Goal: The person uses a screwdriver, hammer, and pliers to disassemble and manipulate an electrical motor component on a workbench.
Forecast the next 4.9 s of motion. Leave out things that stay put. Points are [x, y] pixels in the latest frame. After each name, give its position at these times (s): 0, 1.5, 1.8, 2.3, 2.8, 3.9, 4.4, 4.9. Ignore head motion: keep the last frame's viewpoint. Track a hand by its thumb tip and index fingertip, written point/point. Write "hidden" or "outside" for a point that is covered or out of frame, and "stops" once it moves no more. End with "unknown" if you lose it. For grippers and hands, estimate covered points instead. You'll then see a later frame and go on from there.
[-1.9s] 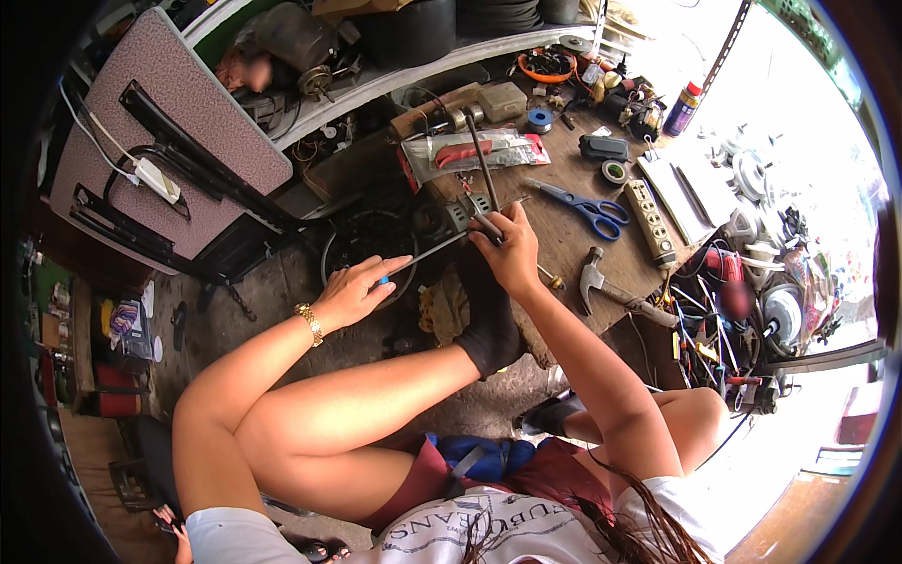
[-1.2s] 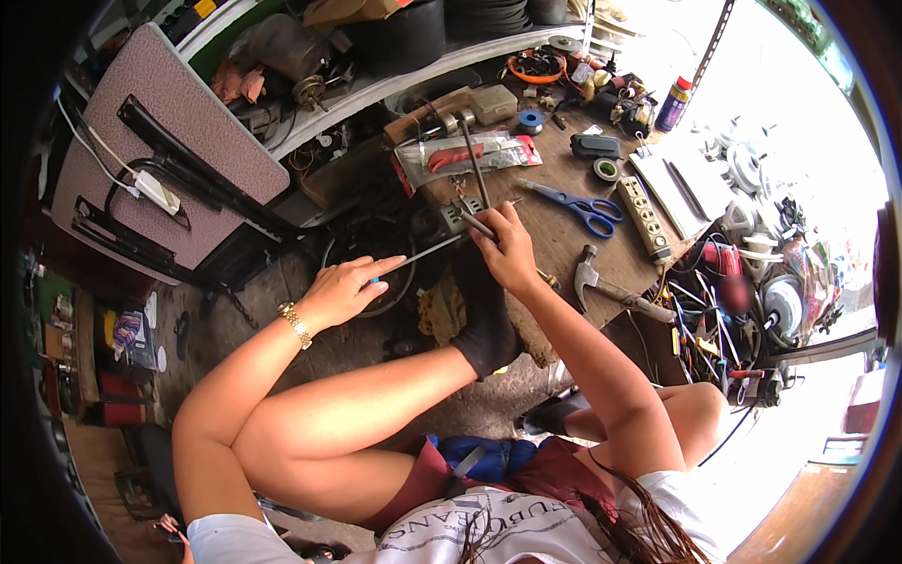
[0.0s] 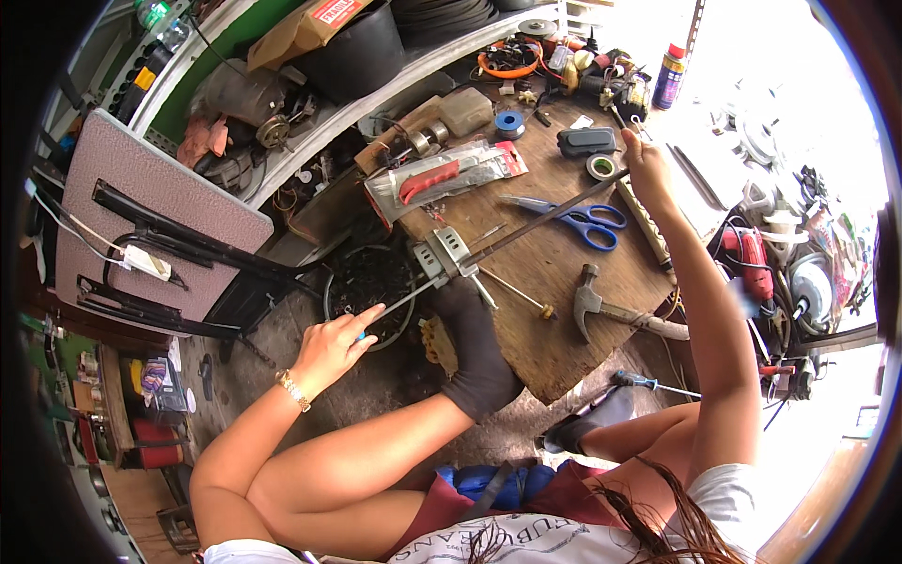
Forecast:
screwdriver with blue and black handle: [378, 317] [377, 319] [374, 320] [381, 314] [383, 311] [374, 310] [336, 263] [463, 216]
metal T-handle socket wrench: [560, 210] [560, 212] [537, 234] [530, 210] [525, 208] [518, 206] [797, 236] [758, 275]
left hand: [371, 338]/[378, 305] [376, 336]/[375, 319] [375, 336]/[374, 319] [378, 330]/[377, 313] [381, 333]/[378, 312] [379, 334]/[367, 324] [359, 275]/[354, 265] [479, 259]/[471, 210]
right hand: [625, 130]/[626, 160] [608, 157]/[598, 183] [593, 220]/[585, 225] [576, 191]/[574, 177] [554, 192]/[557, 187] [538, 196]/[543, 187] [805, 271]/[804, 268] [751, 288]/[761, 268]

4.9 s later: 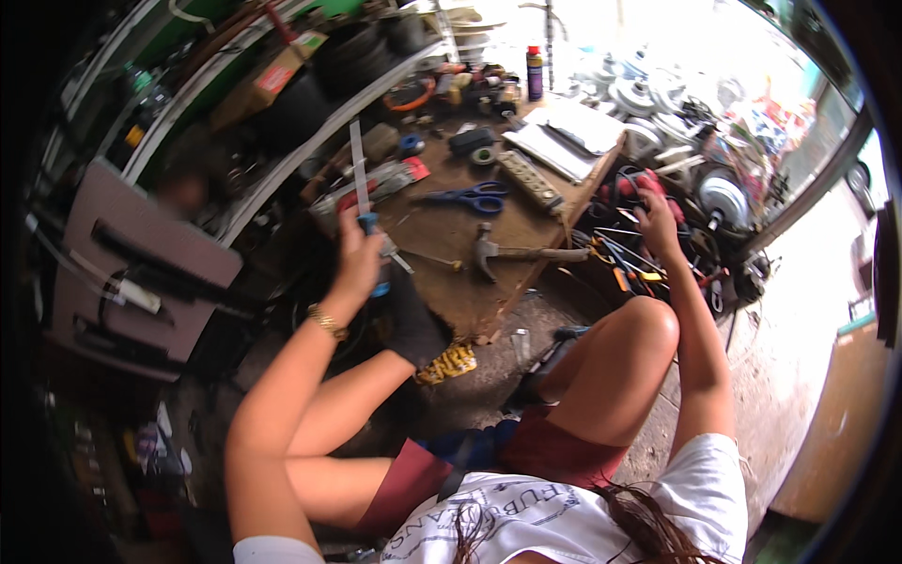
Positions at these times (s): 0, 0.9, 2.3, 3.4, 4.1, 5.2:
screwdriver with blue and black handle: [365, 209] [568, 229] [508, 319] [509, 329] [499, 309] [489, 221]
gray metal electric motor: [383, 247] [378, 257] [424, 284] [424, 290] [419, 289] [414, 290]
left hand: [381, 235]/[370, 205] [386, 269]/[377, 236] [419, 257]/[427, 259] [420, 264]/[425, 267] [410, 263]/[413, 266] [383, 270]/[394, 268]
right hand: [636, 210]/[640, 191] [569, 207]/[557, 193] [530, 340]/[524, 322] [539, 336]/[524, 339] [527, 331]/[521, 302] [540, 227]/[545, 210]

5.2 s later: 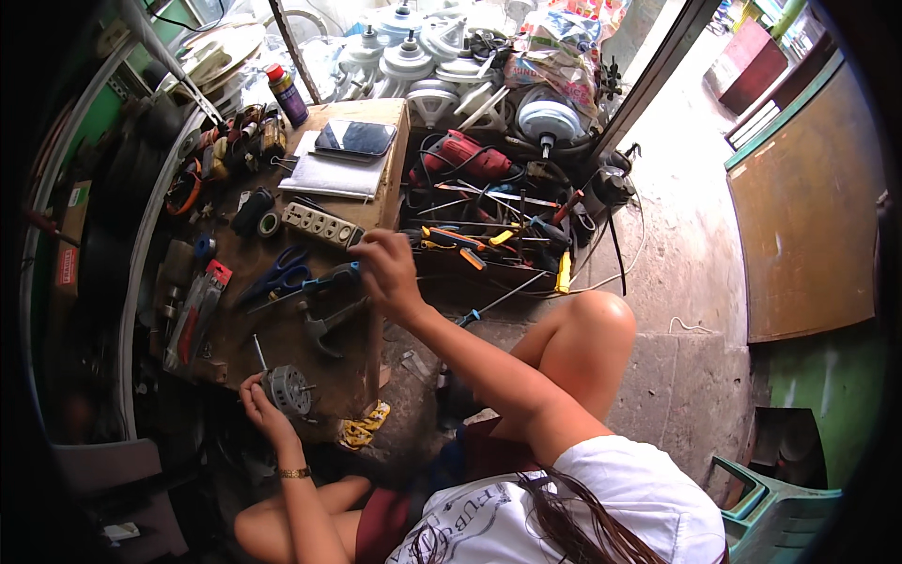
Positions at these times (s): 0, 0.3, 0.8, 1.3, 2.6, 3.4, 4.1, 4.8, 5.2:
pliers with yellow and teal handles: [519, 228] [519, 228] [519, 228] [519, 228] [273, 347] [186, 360] [205, 351] [213, 360] [199, 367]
right hand: [362, 268]/[356, 249] [417, 231]/[420, 219] [469, 259]/[467, 247] [468, 226]/[466, 224] [300, 313]/[281, 307] [225, 301]/[217, 272] [237, 285]/[234, 265] [303, 425]/[303, 359] [307, 407]/[274, 355]

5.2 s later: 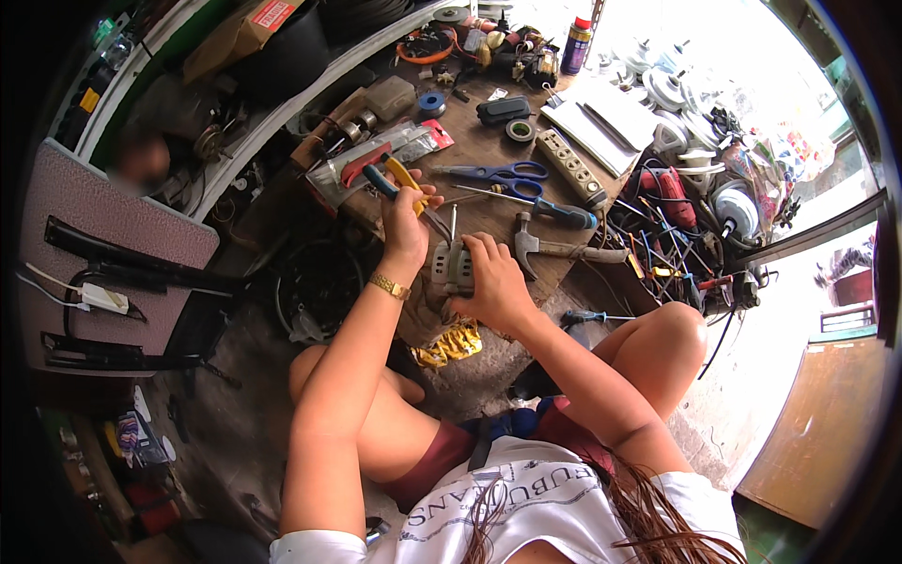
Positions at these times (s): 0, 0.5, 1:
gray metal electric motor: [454, 268] [452, 265] [428, 248]
pliers with yellow and teal handles: [413, 197] [396, 202] [353, 214]
left hand: [418, 191]/[405, 163] [394, 190]/[375, 169] [349, 202]/[324, 194]
right hand: [462, 303]/[470, 239] [463, 294]/[449, 233] [450, 269]/[413, 223]

